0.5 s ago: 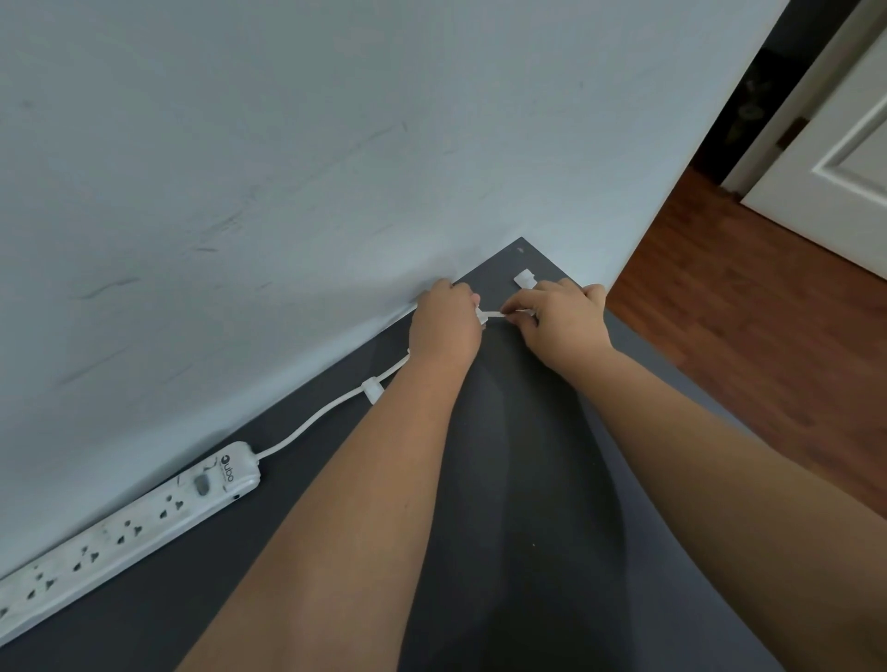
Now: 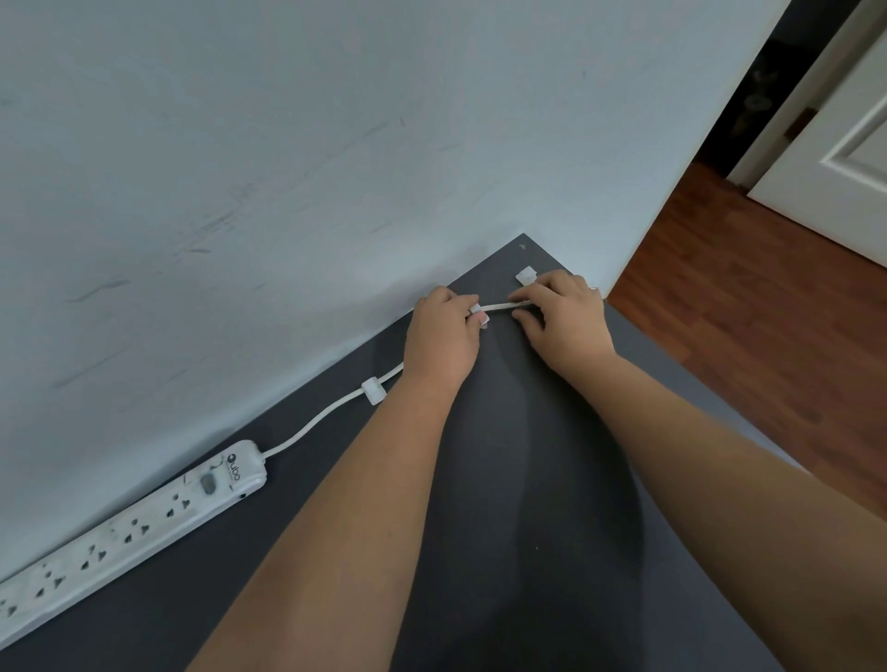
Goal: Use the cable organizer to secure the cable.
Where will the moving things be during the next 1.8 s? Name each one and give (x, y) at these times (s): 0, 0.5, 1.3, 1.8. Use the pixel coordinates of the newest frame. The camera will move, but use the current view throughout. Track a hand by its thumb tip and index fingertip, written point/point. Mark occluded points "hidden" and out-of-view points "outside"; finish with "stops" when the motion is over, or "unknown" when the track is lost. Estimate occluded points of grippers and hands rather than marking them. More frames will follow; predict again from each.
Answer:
white power strip cable: (498, 306) (505, 305) (391, 373) (442, 332)
left hand: (477, 310)/(474, 297) (484, 313)/(477, 304) (523, 269)/(521, 266) (521, 270)/(519, 276)
right hand: (519, 312)/(515, 300) (546, 303)/(548, 284) (561, 278)/(553, 276) (554, 267)/(547, 266)

